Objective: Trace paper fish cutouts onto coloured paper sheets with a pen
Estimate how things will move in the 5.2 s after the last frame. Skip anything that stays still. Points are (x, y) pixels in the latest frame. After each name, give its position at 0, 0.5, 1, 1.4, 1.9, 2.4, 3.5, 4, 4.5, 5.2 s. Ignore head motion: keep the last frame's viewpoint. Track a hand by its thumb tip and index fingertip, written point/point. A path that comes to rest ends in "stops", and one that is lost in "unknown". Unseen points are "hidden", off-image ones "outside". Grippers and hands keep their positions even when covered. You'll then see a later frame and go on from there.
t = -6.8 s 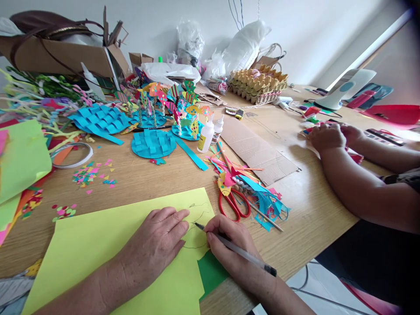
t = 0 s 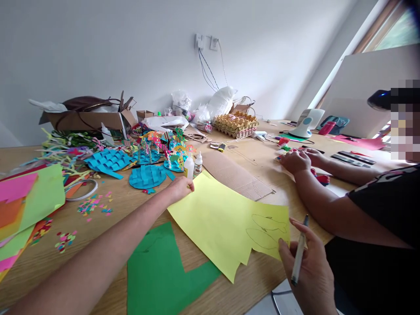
ballpoint pen with black ends: (300, 249) (286, 262) (310, 284) (195, 310) (162, 288) (165, 280) (164, 300) (183, 296) (174, 297) (188, 295)
right hand: (280, 238)/(289, 224) (268, 249)/(270, 238) (280, 267)/(279, 253) (164, 284)/(157, 294) (142, 276)/(136, 279) (152, 282)/(145, 281) (147, 293)/(143, 301) (163, 284)/(158, 289) (158, 289)/(150, 296) (164, 281)/(160, 283)

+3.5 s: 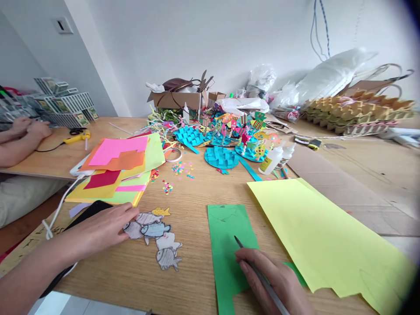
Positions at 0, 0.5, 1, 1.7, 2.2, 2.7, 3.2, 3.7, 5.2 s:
ballpoint pen with black ends: (261, 277) (287, 289) (276, 283) (295, 292) (297, 289) (275, 252) (265, 242) (258, 245) (256, 252)
slim plain white paper fish cutout: (135, 229) (139, 230) (138, 232) (140, 227) (179, 232) (234, 239) (231, 230) stops
right hand: (243, 261)/(235, 264) (259, 264)/(250, 263) (255, 265)/(245, 265) (261, 262)/(252, 260) (251, 253)/(244, 247) (246, 235)/(246, 221) (251, 228)/(244, 217) (248, 229)/(241, 220) (249, 238)/(241, 229)

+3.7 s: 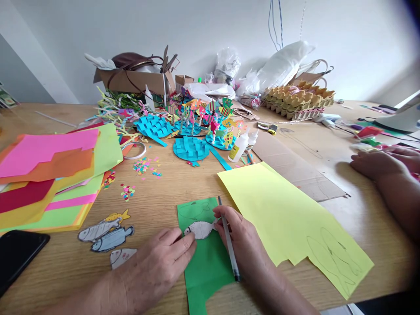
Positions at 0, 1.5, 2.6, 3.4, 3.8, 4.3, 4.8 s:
ballpoint pen with black ends: (228, 238) (226, 246) (222, 254) (273, 247) (237, 252) (230, 243) (230, 236)
left hand: (187, 255)/(198, 244) (193, 253)/(201, 240) (185, 253)/(202, 240) (191, 229)/(199, 243) (191, 227)/(194, 244) (180, 220)/(185, 231) (190, 227)/(193, 237)
right hand: (219, 223)/(212, 215) (220, 231)/(212, 226) (212, 235)/(205, 235) (229, 227)/(228, 238) (206, 249)/(204, 254) (203, 238)/(201, 240) (208, 241)/(206, 243)

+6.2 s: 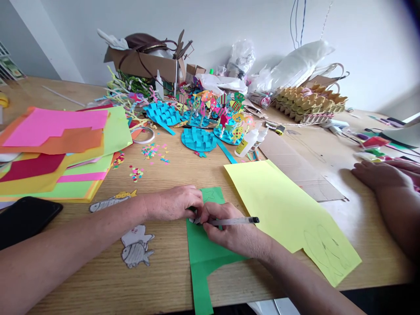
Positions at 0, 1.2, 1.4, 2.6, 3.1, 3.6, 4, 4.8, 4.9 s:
left hand: (197, 217)/(199, 225) (193, 215)/(192, 222) (192, 212)/(192, 222) (188, 255)/(202, 239) (189, 253)/(204, 234) (189, 250)/(204, 232) (189, 248)/(205, 233) (191, 244)/(204, 232) (191, 244)/(204, 232)
right hand: (208, 225)/(202, 229) (200, 223)/(197, 227) stops

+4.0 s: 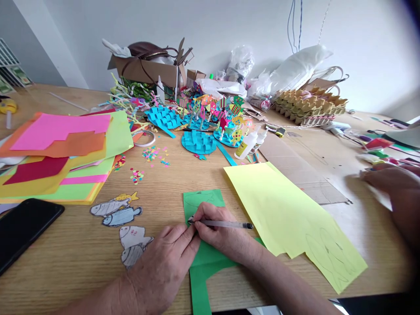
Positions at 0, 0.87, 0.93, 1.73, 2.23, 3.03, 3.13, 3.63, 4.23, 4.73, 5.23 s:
ballpoint pen with black ends: (222, 223) (221, 222) (221, 222) (220, 217) (222, 216) (221, 215) (222, 215) (225, 213) (229, 211) stops
slim plain white paper fish cutout: (192, 220) (191, 221) (191, 221) (192, 221) (193, 220) (193, 218) (194, 218) (196, 218) (199, 217) stops
left hand: (188, 251)/(204, 236) (190, 246)/(203, 235) (190, 246)/(203, 234) (191, 245)/(203, 233) (189, 245)/(201, 234) (189, 247)/(204, 234) (189, 248)/(202, 234) (195, 248)/(206, 231) (200, 240)/(205, 232) (203, 238)/(208, 228) (202, 239)/(205, 232)
right hand: (198, 225)/(195, 227) (198, 225)/(196, 227) (197, 224)/(196, 226) (198, 223)/(196, 224) (200, 220)/(200, 221) (201, 219)/(200, 220) (201, 219)/(201, 220) (205, 217)/(205, 217) (209, 214)/(209, 216) (210, 215)/(210, 216) (212, 214)/(212, 216)

